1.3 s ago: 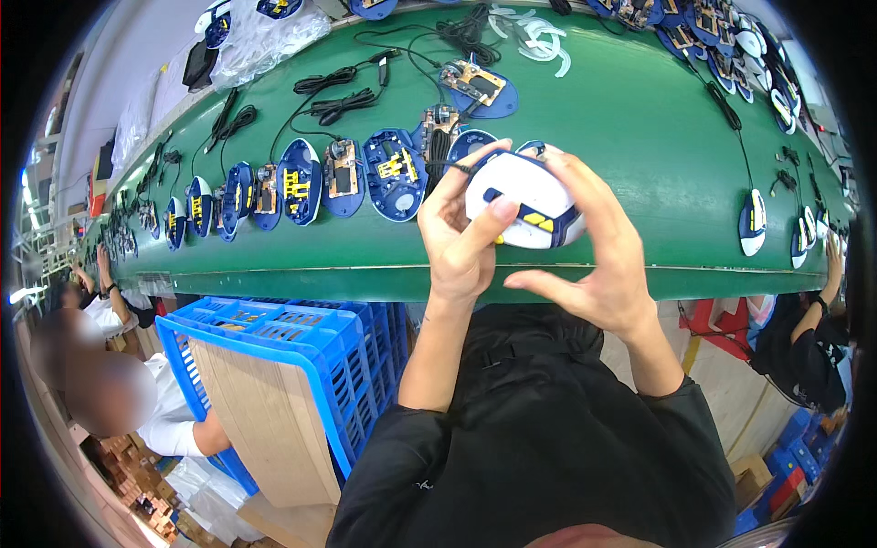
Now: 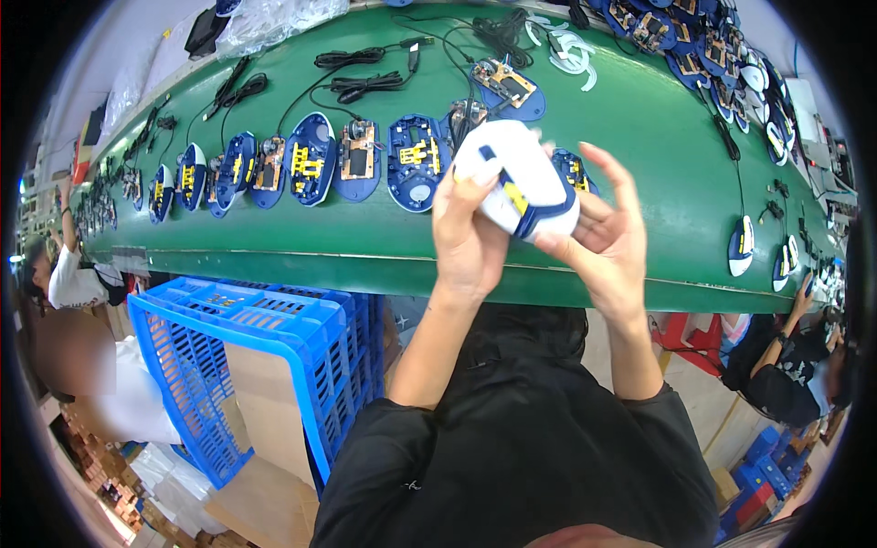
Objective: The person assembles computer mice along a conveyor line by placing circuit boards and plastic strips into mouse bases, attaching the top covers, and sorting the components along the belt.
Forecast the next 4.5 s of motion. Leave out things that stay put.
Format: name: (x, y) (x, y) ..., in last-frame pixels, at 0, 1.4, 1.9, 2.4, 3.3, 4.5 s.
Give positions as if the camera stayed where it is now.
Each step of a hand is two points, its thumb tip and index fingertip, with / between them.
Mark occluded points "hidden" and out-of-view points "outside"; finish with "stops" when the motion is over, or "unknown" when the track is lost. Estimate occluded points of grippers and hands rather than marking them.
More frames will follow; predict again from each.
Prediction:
white and blue assembled mouse: (518, 181) (586, 22) hidden (714, 213) (730, 189) (727, 205)
blue mouse base with circuit board: (508, 90) (508, 90) (508, 90) (508, 90) (569, 69) (480, 232)
white and blue mouse top cover: (539, 132) (539, 132) (538, 196) (551, 214) stops
white and blue mouse top cover: (415, 162) (415, 162) (415, 162) (431, 182) (473, 176) (473, 176)
left hand: (477, 168)/(504, 133) (580, 123)/(600, 112) (545, 204)/(547, 158) (565, 146)/(533, 128) (607, 54)/(593, 45) (450, 193)/(475, 169)
right hand: (543, 237)/(584, 151) (772, 89)/(715, 42) unknown

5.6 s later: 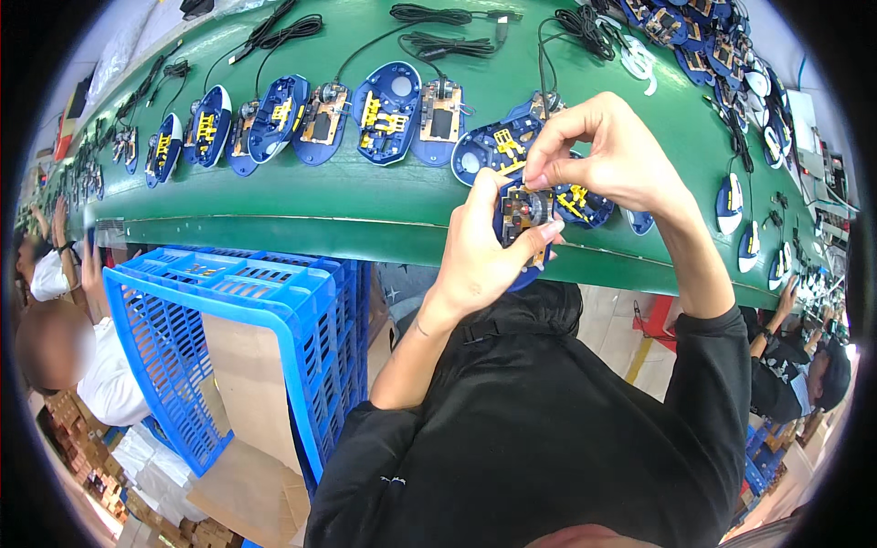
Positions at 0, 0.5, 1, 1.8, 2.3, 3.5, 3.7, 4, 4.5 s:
blue mouse base with circuit board: (525, 226) (491, 211) (532, 171) (483, 146) (461, 145) (417, 115) (427, 120) (480, 134) (504, 152)
white and blue mouse top cover: (639, 216) (639, 216) (639, 216) (639, 216) (639, 216) (639, 216) (639, 216) (639, 216) (667, 165)
curved translucent plastic strip: hidden hidden hidden (541, 198) (511, 192) (456, 160) (461, 168) (502, 188) (517, 205)
left hand: (555, 226)/(531, 193) (522, 201)/(495, 175) (546, 156)/(532, 137) (472, 147)/(469, 100) (470, 161)/(412, 97) (435, 151)/(373, 87) (442, 159)/(388, 87) (454, 132)/(442, 86) (457, 113)/(509, 93)
right hand: (542, 180)/(533, 170) (543, 109)/(524, 78) (660, 58)/(671, 61) (556, 178)/(558, 162) (518, 176)/(528, 155) (461, 137)/(462, 133) (471, 143)/(470, 144) (517, 158)/(514, 166) (661, 191)/(689, 159)

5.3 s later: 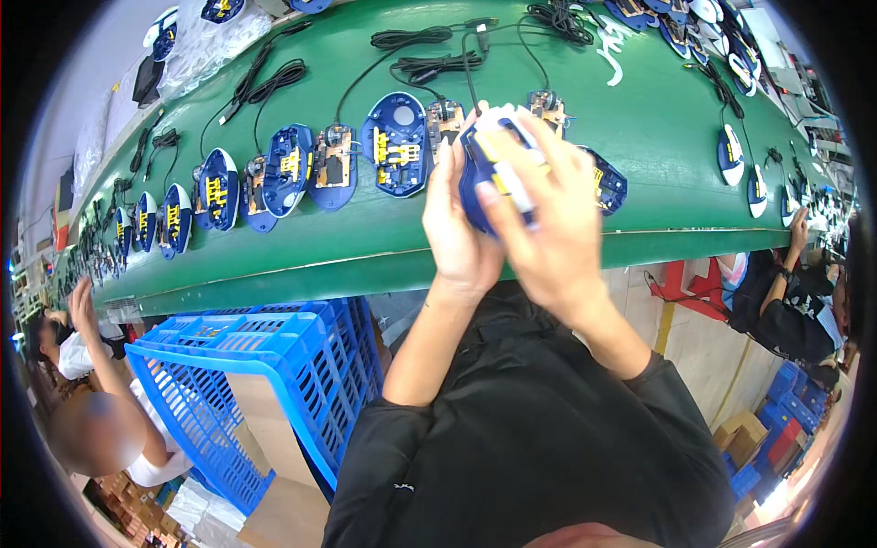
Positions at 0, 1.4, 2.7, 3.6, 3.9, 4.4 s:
blue mouse base with circuit board: (482, 185) (662, 121) hidden hidden hidden hidden
white and blue mouse top cover: (510, 167) (566, 170) (753, 175) stops
white and blue mouse top cover: (520, 148) (520, 148) (547, 166) (563, 167) (562, 173) (553, 184)
bunch of translucent plastic strips: (610, 44) (610, 44) outside hidden hidden outside
left hand: (438, 147)/(479, 113) (661, 147)/(646, 100) (645, 159)/(667, 109) (644, 143)/(667, 96) (639, 148)/(664, 100) (600, 172)/(633, 111)
right hand: (501, 191)/(511, 133) (665, 180)/(678, 122) outside/(697, 12) outside/(706, 20) outside/(729, 16) outside

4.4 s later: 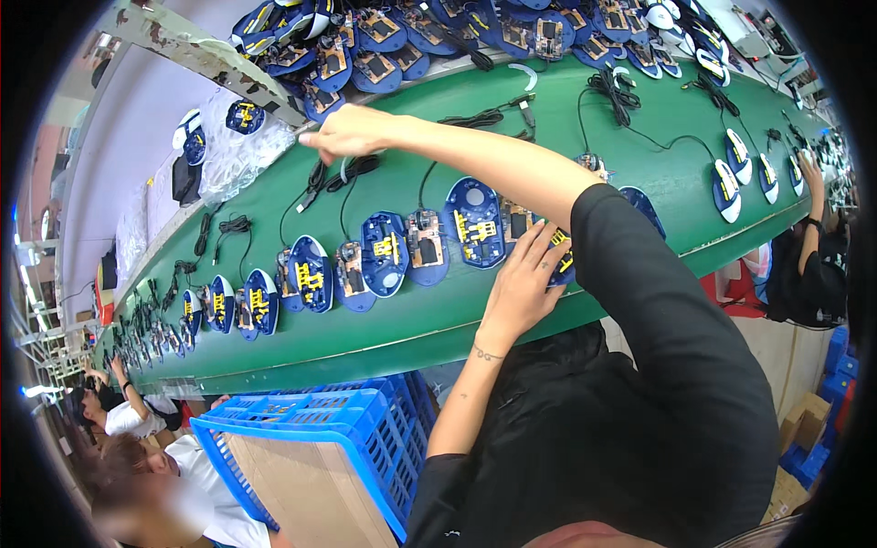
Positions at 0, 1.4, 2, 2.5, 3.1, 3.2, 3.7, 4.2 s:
white and blue mouse top cover: (559, 255) (559, 271) (576, 282) stops
blue mouse base with circuit board: (592, 169) hidden (608, 192) (658, 203) (640, 227) (635, 223) (614, 216) (584, 217)
curved translucent plastic strip: (526, 74) (370, 123) (660, 243) (674, 242) (633, 261) (641, 254) (613, 254) (588, 256)
bunch of translucent plastic strips: (326, 144) (384, 144) stops
left hand: (557, 284)/(567, 245) (523, 341)/(526, 313) (625, 211)/(605, 194) (704, 215)/(698, 203) (680, 246)/(653, 200) (677, 244)/(648, 199) (647, 235)/(617, 191) (600, 243)/(576, 194)
right hand: (302, 141)/(332, 153) (369, 142)/(377, 130) (677, 247)/(672, 239) (718, 259)/(720, 250) (678, 262)/(678, 251) (678, 250)/(678, 234) (647, 232)/(650, 219) (609, 234)/(606, 231)

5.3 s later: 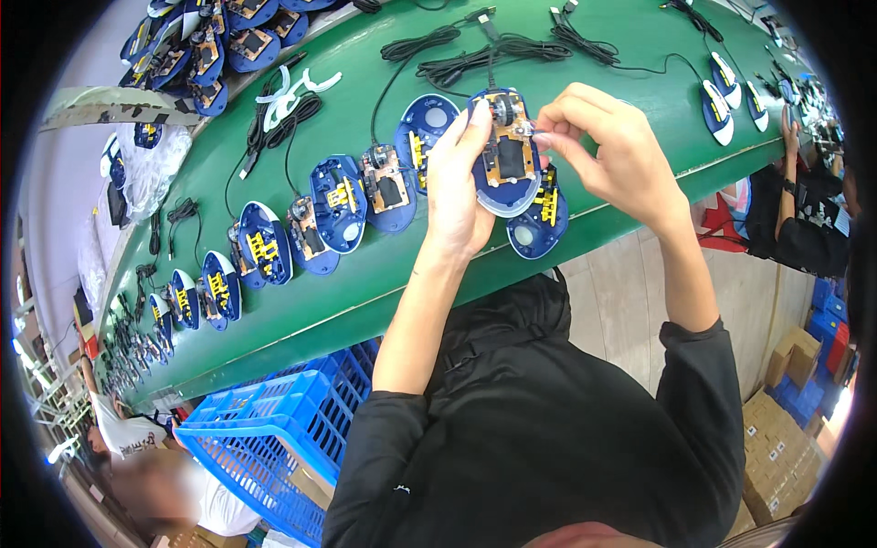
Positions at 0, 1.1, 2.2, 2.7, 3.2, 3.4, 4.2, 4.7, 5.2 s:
white and blue mouse top cover: (635, 135) (635, 135) (635, 135) (635, 135) (623, 107) (634, 152) (480, 143) (454, 158) (568, 160)
blue mouse base with circuit board: (506, 151) (535, 142) (547, 159) (580, 126) (480, 188) (443, 178) (348, 211) hidden hidden
curved translucent plastic strip: (513, 211) (554, 204) (560, 229) (598, 198) (490, 264) (456, 247) hidden hidden hidden
left hand: (475, 103)/(511, 104) (546, 196)/(507, 110) (504, 92)/(561, 88) (605, 107)/(579, 69) (506, 172)/(477, 109) (471, 167)/(462, 119) (295, 180)/(371, 127) (295, 222)/(348, 160) (751, 251)/(737, 182)
right hand: (546, 137)/(553, 128) (577, 181)/(570, 164) (594, 176)/(611, 144) (605, 159)/(591, 141) (633, 107)/(650, 64) (634, 166)/(666, 133) (354, 251)/(350, 159) (347, 303)/(394, 167) (735, 311)/(774, 231)

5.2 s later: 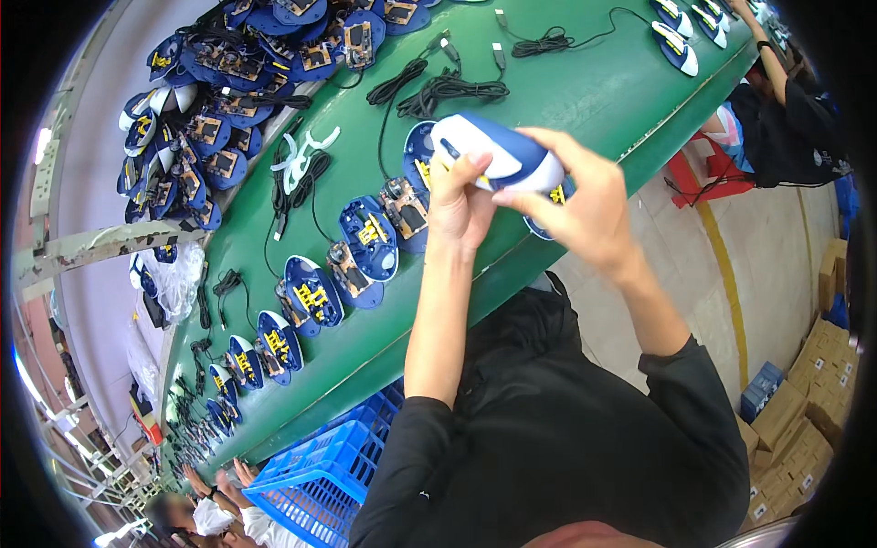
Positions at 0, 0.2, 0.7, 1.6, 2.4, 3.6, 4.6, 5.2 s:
white and blue mouse top cover: (496, 153) (588, 57) (637, 24) stops
white and blue mouse top cover: (548, 212) (548, 212) (558, 116) (612, 49) stops
blue mouse base with circuit board: (472, 143) (472, 143) (472, 143) (547, 103) (520, 152) (531, 159) (519, 136) (528, 169)
left hand: (482, 152)/(483, 121) (522, 173)/(500, 138) (501, 106)/(495, 98) (568, 27)/(544, 19) (524, 47)/(527, 61) (495, 77)/(506, 92) (503, 93)/(473, 80) (480, 133)/(464, 120)
right hand: (513, 190)/(526, 129) (605, 71)/(603, 66) (550, 113)/(546, 68) (542, 1)/outside (533, 49)/(532, 43) (510, 75)/(504, 64) (506, 112)/(501, 114) (401, 71)/(392, 67)

